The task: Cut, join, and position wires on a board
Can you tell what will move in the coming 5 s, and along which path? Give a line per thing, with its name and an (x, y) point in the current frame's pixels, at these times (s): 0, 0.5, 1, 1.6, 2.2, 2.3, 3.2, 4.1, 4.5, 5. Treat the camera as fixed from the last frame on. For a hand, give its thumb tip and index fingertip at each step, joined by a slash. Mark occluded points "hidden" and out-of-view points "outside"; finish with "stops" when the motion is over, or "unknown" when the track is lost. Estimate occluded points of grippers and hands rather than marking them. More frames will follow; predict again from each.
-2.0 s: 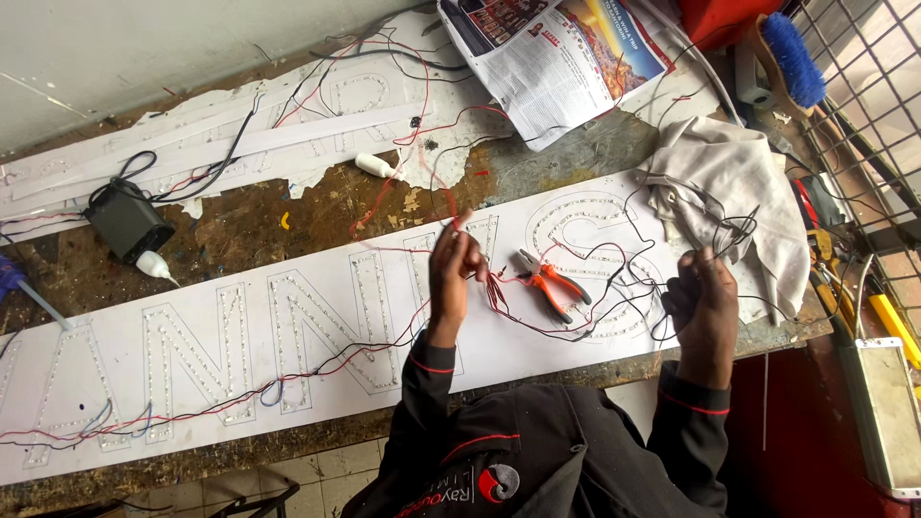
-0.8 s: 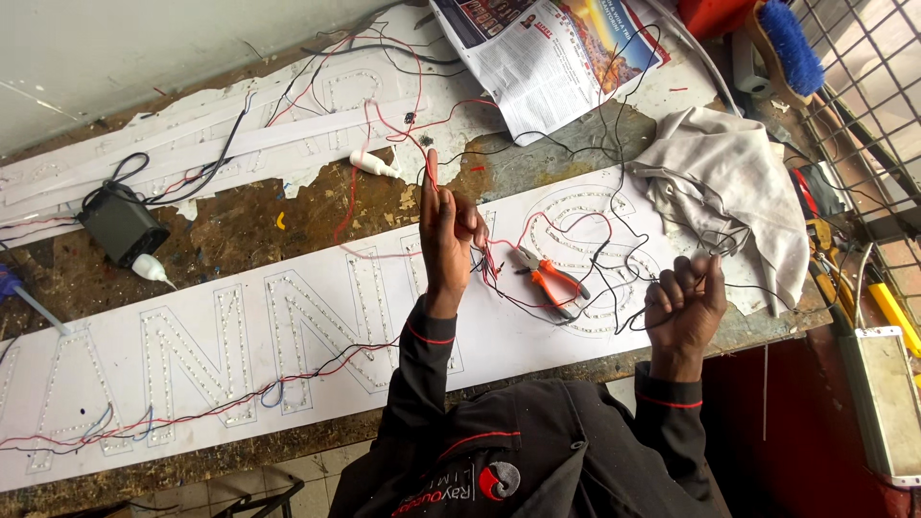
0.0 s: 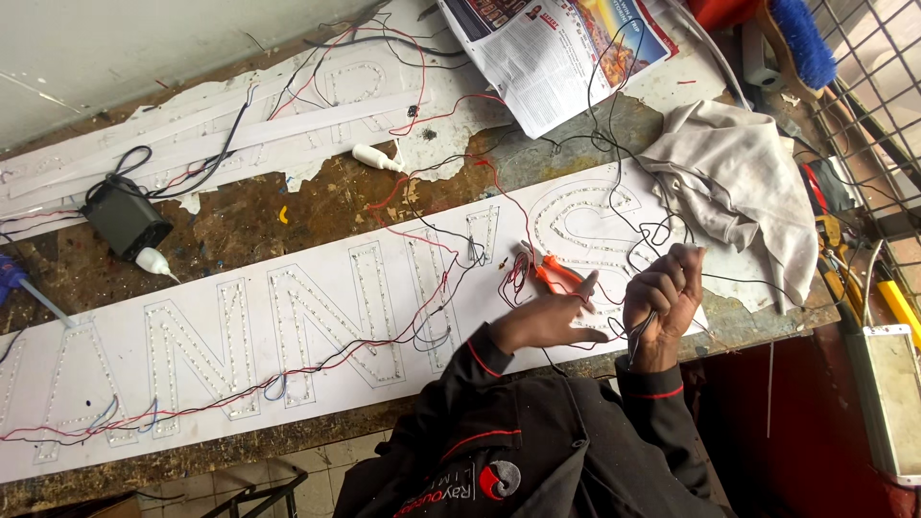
long red wire: (515, 273) (508, 293) (594, 315) (618, 319) (601, 320) (613, 284) (604, 344) (752, 130) (707, 148) (638, 159)
long black wire: (648, 237) (642, 239) (642, 240) (637, 233) (625, 227) (611, 228) (577, 212) (603, 178) (607, 179) (609, 186)
left hand: (614, 336)/(596, 271) (587, 343)/(589, 338) (610, 395)/(622, 377) (605, 377)/(603, 339) (646, 365)/(663, 351) (641, 379)/(675, 374) (512, 310)/(492, 288) (506, 259)/(513, 266) (503, 272)/(506, 274) (535, 293)/(500, 287)
right hand: (699, 251)/(695, 265) (684, 251)/(675, 251) (671, 261)/(706, 219) (720, 328)/(734, 295) (596, 330)/(689, 266) (626, 312)/(696, 267) (619, 316)/(614, 334) outside (819, 172)/(856, 179) (684, 273)/(705, 245)

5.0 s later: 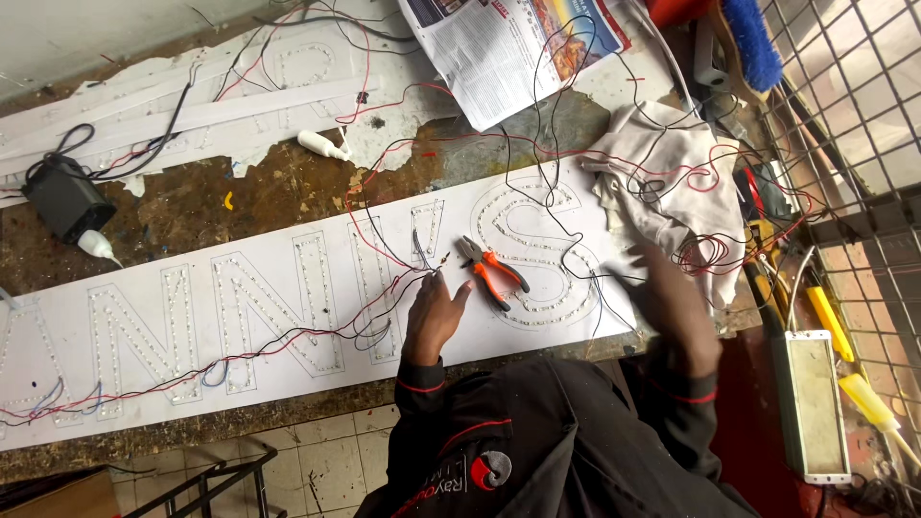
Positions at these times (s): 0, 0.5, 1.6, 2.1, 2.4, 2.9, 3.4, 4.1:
long red wire: (576, 154) (539, 148) (418, 231) (503, 251) (528, 289) (542, 306) (560, 313) (539, 325)
long black wire: (547, 180) (535, 183) (425, 241) (497, 259) (521, 290) (486, 318) (517, 331) (539, 323)
left hand: (470, 285)/(440, 277) (413, 314)/(407, 308) (409, 281)/(426, 290) (383, 276)/(398, 307) (419, 276)/(397, 304) (448, 317)/(437, 329) (499, 341)/(491, 322) (534, 326)/(531, 331)
right hand: (601, 272)/(625, 244) (491, 296)/(488, 270) (418, 225)/(423, 213) (543, 248)/(547, 238) (603, 298)/(588, 287) (635, 293)/(624, 286) (632, 301)/(635, 294) (542, 335)/(545, 326)

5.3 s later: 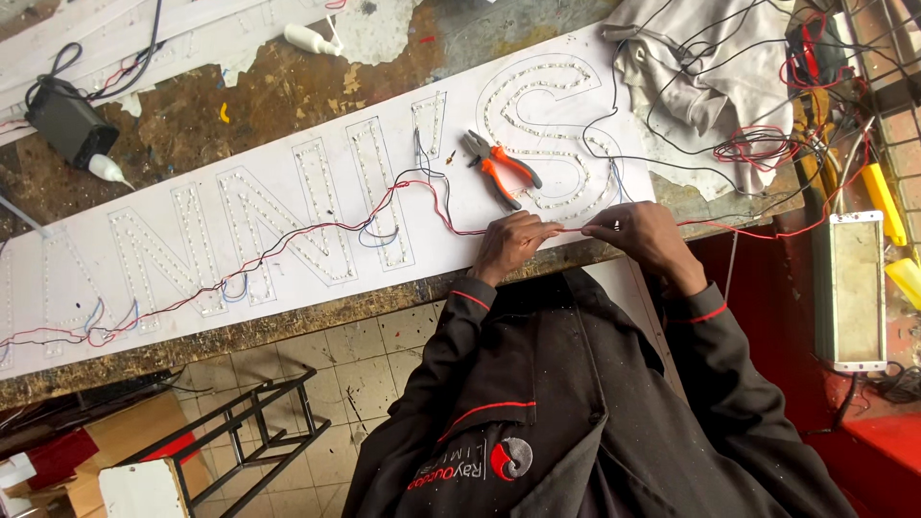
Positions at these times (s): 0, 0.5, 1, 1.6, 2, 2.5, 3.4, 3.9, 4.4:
long red wire: (571, 230) (569, 231) (571, 230) (580, 229) (615, 221) (612, 215) (610, 225) (610, 220) (612, 214)
long black wire: (571, 230) (569, 230) (571, 229) (580, 226) (615, 218) (612, 210) (610, 222) (610, 217) (613, 213)
left hand: (557, 231)/(562, 226) (542, 239)/(546, 235) (538, 235)/(543, 233) (548, 241)/(547, 232) (601, 219)/(596, 227) (597, 219)/(594, 224) (602, 228)/(601, 228) (599, 227)/(603, 223) (598, 215)/(606, 223)
right hand: (589, 233)/(590, 229) (607, 230)/(598, 226) (607, 228)/(598, 226) (616, 223)/(615, 222) (635, 222)/(631, 213) (629, 214)/(629, 208) (625, 223)/(621, 222) (626, 215)/(628, 213) (624, 208)/(624, 212)

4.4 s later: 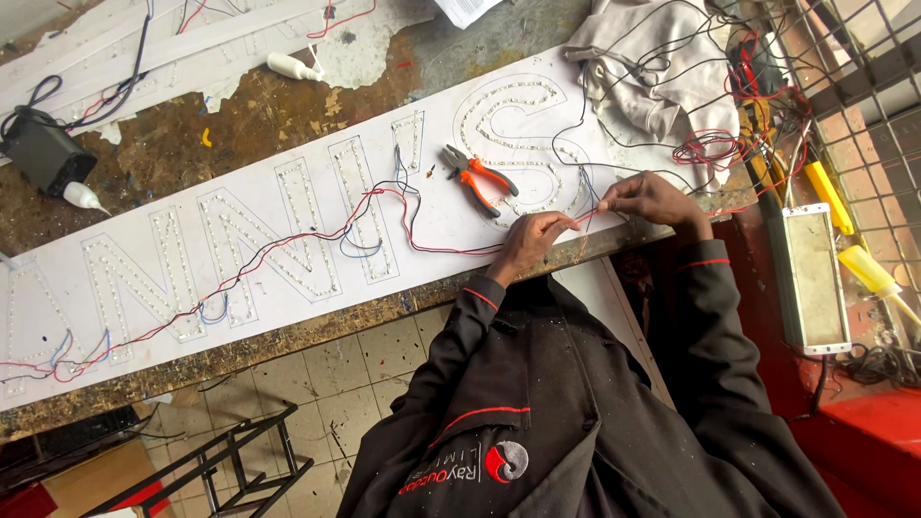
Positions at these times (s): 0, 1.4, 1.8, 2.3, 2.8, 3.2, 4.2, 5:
orange-handled pliers: (473, 174) (505, 151) (534, 155) (592, 221) (597, 220) (594, 210) (588, 186) (586, 172)
long red wire: (587, 214) (484, 245) (486, 242) (565, 213) (574, 219) (579, 209) (621, 173) (712, 248)
long black wire: (587, 213) (488, 242) (499, 230) (582, 144) (618, 132) (573, 158) (550, 101) (495, 166)
left hand: (574, 216)/(582, 223) (557, 231)/(548, 242) (555, 230)/(549, 232) (561, 204)/(567, 205) (559, 204)/(569, 200) (571, 205)/(576, 204) (568, 194)/(579, 207) (509, 157)/(536, 139)
right hand: (597, 208)/(598, 212) (498, 167)/(510, 181) (500, 181)/(518, 165) (581, 251)/(567, 222) (581, 241)/(597, 239) (589, 235)/(604, 234) (584, 210)/(598, 216) (582, 190)/(595, 194)

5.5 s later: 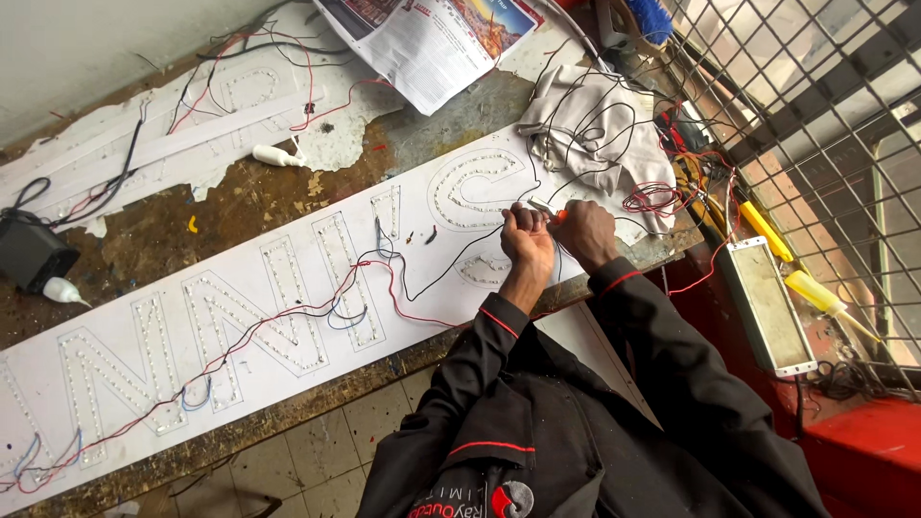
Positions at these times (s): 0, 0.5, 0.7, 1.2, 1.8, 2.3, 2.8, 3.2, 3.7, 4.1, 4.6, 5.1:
orange-handled pliers: (557, 216) (561, 219) (579, 233) (584, 249) (579, 263) (552, 247) (560, 241) (557, 244) (563, 226) (572, 220) (594, 237) (608, 220)
long red wire: (676, 291) (676, 291) (676, 291) (573, 281) (561, 226) (558, 225) (528, 233) (537, 214) (531, 216) (535, 222) (521, 234) (535, 252)
long black wire: (499, 229) (493, 238) (490, 240) (440, 163) stops
left hand: (504, 209)/(519, 203) (496, 220)/(511, 217) (494, 223)/(506, 225) (571, 311)/(563, 287) (549, 252)/(550, 256) (537, 250)/(540, 251) (561, 265)/(552, 265) (505, 224)/(514, 214) (518, 220)/(521, 218) (528, 217)/(531, 216) (508, 233)/(514, 231) (523, 246)/(529, 243)
right hand: (554, 223)/(566, 226) (561, 229)/(577, 228) (583, 249)/(601, 242) (594, 267)/(601, 275) (584, 291)/(596, 278) (555, 264)/(570, 266) (559, 254)/(575, 260) (556, 258)/(569, 259) (565, 230)/(578, 237) (568, 228)/(586, 230) (605, 248)/(598, 233) (601, 249)/(617, 223)

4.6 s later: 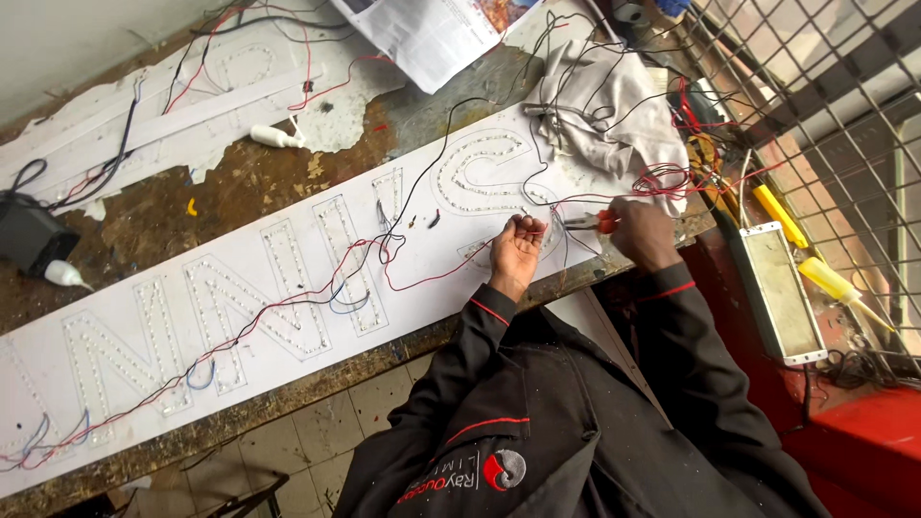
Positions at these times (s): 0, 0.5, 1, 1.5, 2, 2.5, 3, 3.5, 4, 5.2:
orange-handled pliers: (602, 222) (616, 205) stops
long red wire: (525, 219) (537, 241) (556, 247) (558, 232) (555, 236) (569, 245) (551, 233) stops
left hand: (512, 217)/(519, 216) (527, 231)/(533, 228) (563, 252)/(562, 236) (547, 232)/(548, 227) (557, 236)/(561, 230) (569, 247)/(573, 243) (541, 230)/(551, 233) (557, 237)/(554, 231) (554, 236)/(554, 234) (547, 232)/(548, 232)
right hand: (613, 233)/(605, 218) (609, 235)/(625, 207) (563, 221)/(566, 222) (563, 218)/(569, 219) (581, 269)/(583, 262) (573, 258)/(574, 257) (554, 231)/(557, 230) (555, 229)/(559, 229) (553, 226)/(559, 225) (558, 236)/(557, 242)

